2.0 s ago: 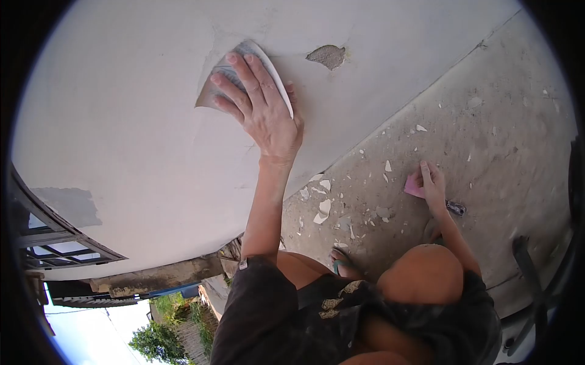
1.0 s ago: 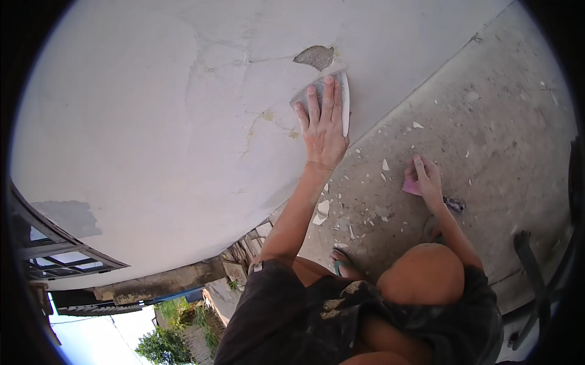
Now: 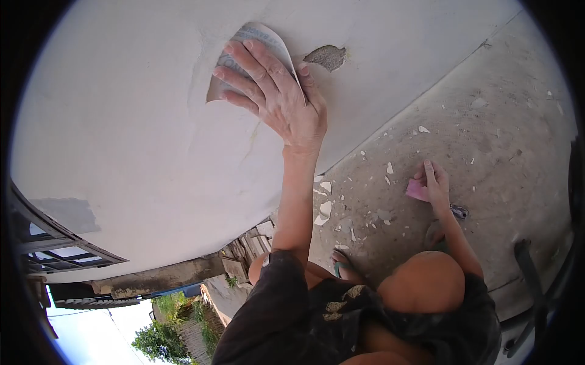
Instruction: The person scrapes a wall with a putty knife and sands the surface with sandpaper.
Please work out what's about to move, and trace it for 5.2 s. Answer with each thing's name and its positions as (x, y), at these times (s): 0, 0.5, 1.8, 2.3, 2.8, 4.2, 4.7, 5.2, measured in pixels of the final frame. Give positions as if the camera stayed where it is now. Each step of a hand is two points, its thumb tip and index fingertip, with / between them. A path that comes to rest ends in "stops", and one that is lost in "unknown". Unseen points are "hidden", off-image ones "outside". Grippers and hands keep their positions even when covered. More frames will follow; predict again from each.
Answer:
folded sandpaper sheet: (253, 62) hidden (296, 94) (275, 83) (218, 42) hidden (262, 98) (259, 98)
right hand: (426, 162)/(418, 169) (429, 164)/(420, 170) (426, 161)/(417, 169) (431, 161)/(422, 168) (428, 165)/(420, 173) (420, 169)/(413, 177) (425, 165)/(418, 174) (431, 194)/(434, 192)

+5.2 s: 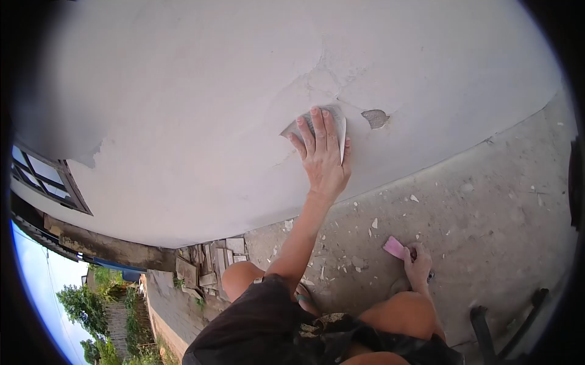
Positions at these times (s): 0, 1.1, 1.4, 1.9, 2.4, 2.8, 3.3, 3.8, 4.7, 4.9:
folded sandpaper sheet: (317, 126) (301, 236) (291, 243) (294, 238) (291, 240) (288, 236) (291, 235) (284, 211) (337, 91) (351, 144)
pink-bladed putty knife: (407, 256) (362, 174) (314, 125) (262, 74) (264, 99) (327, 167) (296, 157) (329, 157) (396, 268) (398, 269)
left hand: (343, 138)/(322, 111) (302, 251)/(310, 234) (294, 259)/(301, 241) (295, 254)/(302, 237) (291, 258)/(298, 240) (290, 255)/(296, 236) (292, 254)/(298, 235) (281, 236)/(287, 213) (377, 114)/(358, 71) (363, 163)/(370, 134)
right hand: (408, 250)/(410, 249) (396, 186)/(404, 156) (387, 115)/(377, 91) (343, 39)/(339, 22) (336, 70)/(335, 51) (374, 154)/(387, 117) (346, 152)/(352, 121) (368, 154)/(380, 124) (390, 267)/(394, 256) (393, 268)/(396, 258)

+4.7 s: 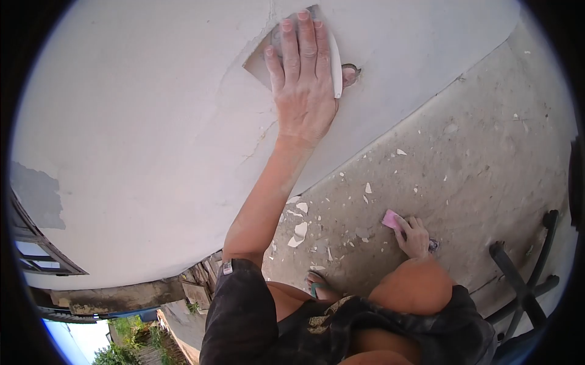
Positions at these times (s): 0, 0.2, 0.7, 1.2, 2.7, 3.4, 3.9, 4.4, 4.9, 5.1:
folded sandpaper sheet: (296, 52) (324, 111) (232, 18) (334, 62) outside outside (238, 111) (238, 129) (246, 98) (238, 77)
pink-bladed putty knife: (406, 229) (408, 229) (408, 229) (419, 222) (382, 235) stops
left hand: (349, 67)/(316, 22) (342, 128)/(343, 95) (302, 51)/outside (361, 88)/(352, 43) (289, 191)/(284, 177) (297, 194)/(292, 179) (288, 195)/(284, 182) (300, 236)/(298, 217) (276, 274)/(266, 249) (300, 271)/(295, 252)
right hand: (399, 229)/(399, 217) (402, 229)/(402, 218) (402, 230)/(402, 220) (412, 222)/(414, 211) outside outside (254, 74)/(236, 54) (242, 131)/(223, 120) (236, 105)/(229, 77) (223, 99)/(228, 66)

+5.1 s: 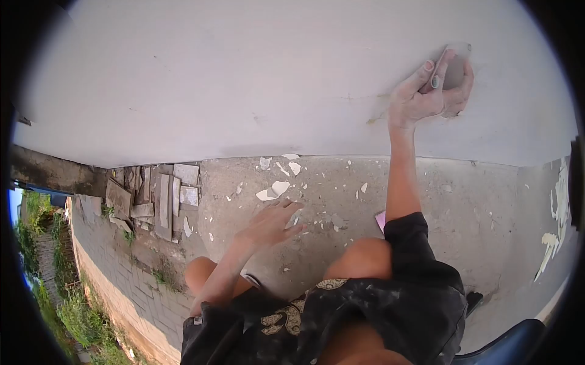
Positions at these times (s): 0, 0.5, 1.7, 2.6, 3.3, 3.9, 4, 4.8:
folded sandpaper sheet: (450, 66) (345, 60) (431, 65) (441, 42) (419, 39) (413, 47) (470, 43) (389, 57)
left hand: (304, 229)/(303, 208) (278, 238)/(278, 218) (278, 239)/(276, 220) (270, 239)/(265, 222) (278, 242)/(275, 225) (276, 241)/(272, 224) (278, 241)/(275, 224) (280, 242)/(279, 224)
right hand: (425, 60)/(443, 50) (363, 63)/(373, 41) (413, 71)/(422, 51) (401, 52)/(400, 26) (381, 58)/(362, 38) (402, 63)/(395, 38) (431, 45)/(434, 20) (370, 77)/(364, 55)

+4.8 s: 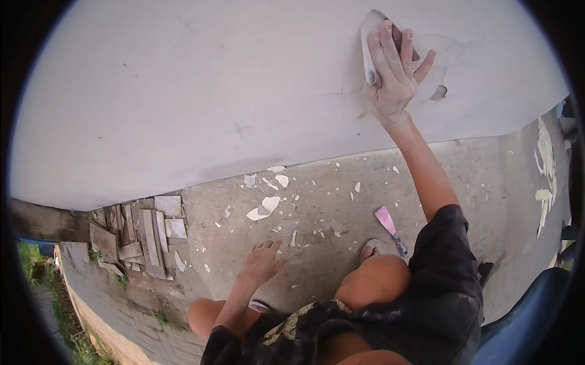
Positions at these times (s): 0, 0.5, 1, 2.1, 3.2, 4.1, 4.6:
folded sandpaper sheet: (384, 44) (389, 48) (336, 63) (315, 71) (287, 83) (368, 55) (378, 59)
right hand: (366, 66)/(358, 44) (371, 64)/(363, 41) (343, 75)/(333, 50) (313, 83)/(304, 59) (286, 99)/(269, 81) (345, 69)/(348, 42) (369, 72)/(366, 48)

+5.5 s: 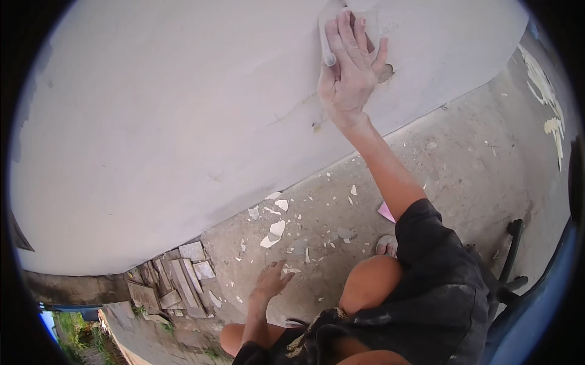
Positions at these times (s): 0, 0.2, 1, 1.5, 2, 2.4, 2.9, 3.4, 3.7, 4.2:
folded sandpaper sheet: (342, 34) (283, 86) (335, 67) (291, 123) (284, 140) (277, 138) (242, 160) (246, 170) (359, 87) (357, 88)
left hand: (293, 274)/(284, 260) (288, 272)/(278, 257) (295, 271)/(287, 257) (293, 269)/(285, 254) (291, 270)/(283, 255) (290, 271)/(282, 256) (289, 272)/(281, 257) (287, 274)/(279, 259) (282, 278)/(271, 262) (284, 276)/(274, 261)
right hand: (321, 51)/(320, 25) (292, 93)/(270, 81) (321, 84)/(318, 62) (292, 135)/(277, 120) (281, 146)/(271, 131) (269, 150)/(259, 134) (245, 166)/(232, 152) (249, 175)/(232, 167) (334, 97)/(347, 76) (312, 115)/(321, 92)

